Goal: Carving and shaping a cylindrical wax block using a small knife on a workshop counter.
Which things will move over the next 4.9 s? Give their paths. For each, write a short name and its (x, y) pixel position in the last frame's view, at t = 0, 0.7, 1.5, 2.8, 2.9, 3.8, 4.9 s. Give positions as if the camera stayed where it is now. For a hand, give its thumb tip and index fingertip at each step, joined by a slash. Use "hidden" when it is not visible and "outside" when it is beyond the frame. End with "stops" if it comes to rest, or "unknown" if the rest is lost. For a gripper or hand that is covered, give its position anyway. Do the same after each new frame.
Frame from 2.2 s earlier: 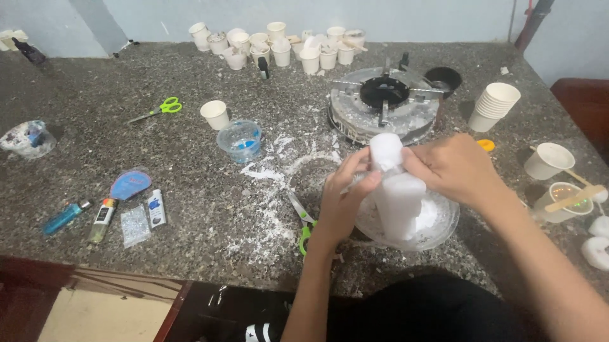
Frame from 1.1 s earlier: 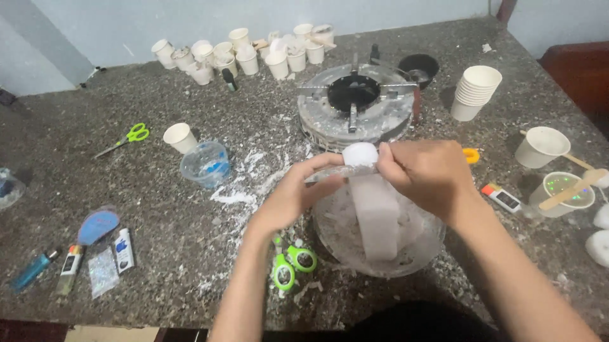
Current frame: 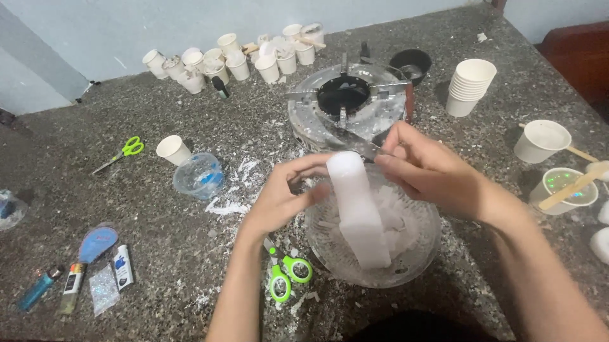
small knife with yellow-orange handle: (390, 158) (384, 159) (387, 159) (396, 164) (396, 164) (421, 162) (428, 127)
left hand: (330, 188)/(344, 158) (316, 159)/(315, 141) (323, 162)/(322, 154) (337, 169)/(335, 163) (337, 169)/(336, 164) (302, 174)/(313, 154) (331, 208)/(342, 205)
right hand: (379, 161)/(389, 174) (369, 156)/(372, 162) (374, 160)/(377, 165) (382, 170)/(386, 179) (382, 172)/(385, 179) (405, 163)/(422, 181) (428, 111)/(436, 148)

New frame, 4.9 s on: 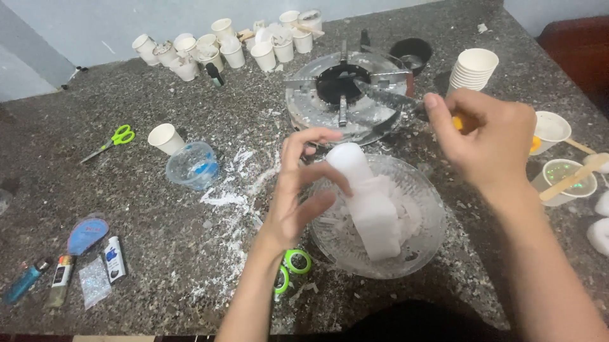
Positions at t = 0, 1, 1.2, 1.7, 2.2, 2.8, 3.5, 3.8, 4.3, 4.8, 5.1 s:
small knife with yellow-orange handle: (433, 113) (373, 128) (374, 125) (374, 133) (375, 136) (377, 146) (392, 149) (408, 149) (426, 131) (441, 136) (439, 129)
left hand: (333, 195)/(343, 193) (308, 147)/(306, 140) (311, 148)/(307, 137) (313, 153)/(312, 143) (317, 158)/(313, 146) (326, 172)/(321, 162) (276, 177)/(314, 153) (279, 175)/(313, 151) (292, 175)/(317, 152) (300, 174)/(322, 155) (310, 177)/(329, 158)
right hand: (433, 96)/(440, 135) (346, 129)/(361, 142) (357, 118)/(376, 137) (360, 124)/(373, 145) (362, 131)/(369, 146) (366, 141)/(371, 155) (377, 147)/(382, 157) (400, 137)/(403, 157) (420, 120)/(430, 142) (433, 119)/(439, 143) (437, 110)/(434, 139)

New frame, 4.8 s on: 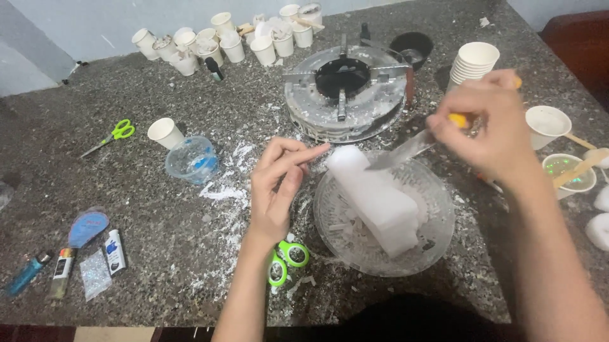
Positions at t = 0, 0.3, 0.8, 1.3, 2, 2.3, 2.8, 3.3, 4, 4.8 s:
small knife with yellow-orange handle: (440, 130) (438, 124) (378, 129) (375, 133) (373, 135) (373, 134) (371, 136) (370, 137) (370, 138) (380, 145)
left hand: (297, 168)/(320, 149) (307, 171)/(327, 153) (296, 162)/(299, 136) (308, 157)/(308, 153) (306, 158)/(304, 158) (303, 160)/(298, 168) (303, 168)/(297, 173) (306, 171)/(301, 178) (311, 178)/(306, 184) (445, 236)/(349, 191)
right hand: (431, 113)/(437, 138) (436, 105)/(433, 134) (369, 125)/(375, 136) (364, 136)/(372, 139) (363, 135)/(368, 143) (363, 132)/(368, 144) (362, 132)/(368, 144) (364, 132)/(370, 147) (362, 129)/(374, 148) (371, 144)/(380, 150)

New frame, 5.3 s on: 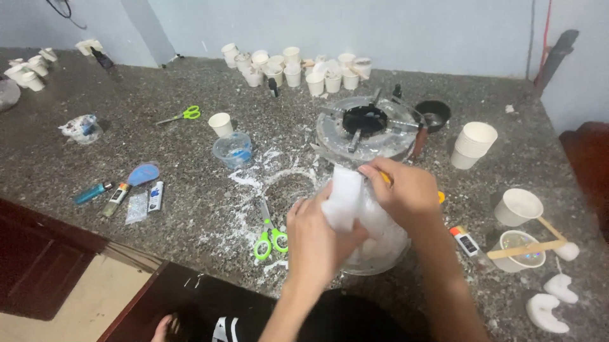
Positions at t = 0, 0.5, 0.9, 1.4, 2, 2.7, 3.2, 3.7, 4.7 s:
white wax block: (350, 201) (345, 185) (338, 184) (332, 183) (327, 182) (314, 173) (329, 177) (344, 178) (341, 172)
small knife with yellow-orange handle: (383, 177) (385, 169) (382, 174) (374, 176) (376, 169) (363, 156) (365, 164) (386, 163) (379, 159)
left hand: (357, 228)/(336, 182) (353, 202)/(332, 177) (344, 200)/(322, 188) (343, 195)/(317, 172) (328, 197)/(316, 176) (319, 187)/(300, 165) (335, 189)/(311, 166) (352, 193)/(335, 171) (354, 167)/(310, 177)
right hand: (366, 169)/(366, 176) (370, 162)/(374, 170) (370, 176)/(375, 193) (362, 173)/(374, 178) (367, 172)/(383, 181) (356, 162)/(373, 179) (356, 153)/(362, 183) (378, 156)/(384, 187) (373, 155)/(390, 183)

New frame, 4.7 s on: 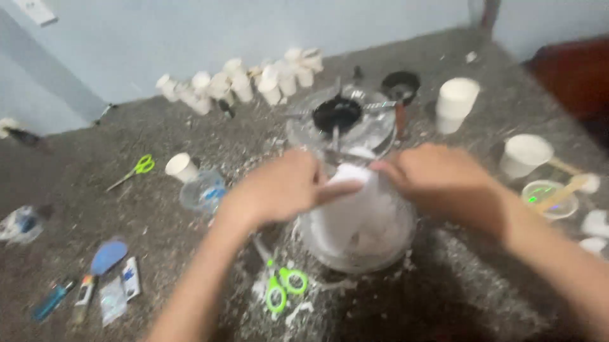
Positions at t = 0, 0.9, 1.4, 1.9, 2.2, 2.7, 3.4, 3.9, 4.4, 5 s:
white wax block: (344, 195) (354, 202) (355, 198) (359, 199) (356, 201) (357, 202) (354, 195) stops
small knife with yellow-orange handle: (381, 166) (380, 177) (398, 180) (406, 180) (403, 183) (399, 192) (417, 176) (414, 174) (406, 166) (399, 170)
left hand: (358, 185)/(313, 213) (369, 198)/(340, 211) (368, 202)/(339, 212) (373, 199)/(333, 210) (372, 201)/(333, 212) (385, 220)/(333, 193) (369, 215)/(342, 217) (370, 216)/(344, 216) (368, 217)/(343, 213) (366, 219)/(343, 212)
right hand: (373, 165)/(399, 187) (362, 171)/(383, 202) (391, 176)/(406, 205) (398, 180)/(413, 215) (396, 181)/(413, 211) (397, 197)/(403, 220) (414, 181)/(426, 210) (405, 171)/(422, 208) (401, 155)/(419, 194) (394, 162)/(410, 196)

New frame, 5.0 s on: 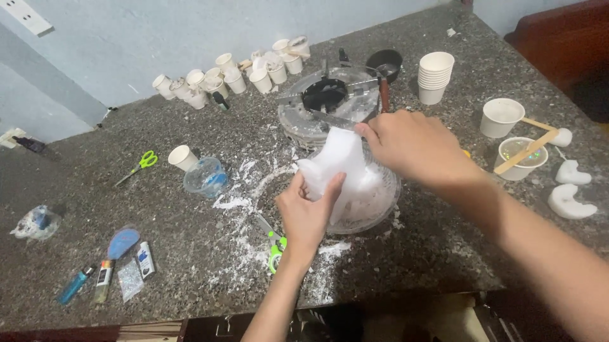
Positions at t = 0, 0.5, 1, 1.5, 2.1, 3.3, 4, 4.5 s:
small knife with yellow-orange handle: (371, 132) (369, 134) (368, 135) (368, 136) (369, 138) (369, 147) (372, 157) (384, 141)
right hand: (366, 124)/(384, 156) (365, 130)/(380, 155) (363, 131)/(379, 157) (361, 133)/(384, 160) (366, 136)/(382, 168) (367, 147)/(386, 176) (373, 159)/(396, 191) (377, 135)/(419, 171)

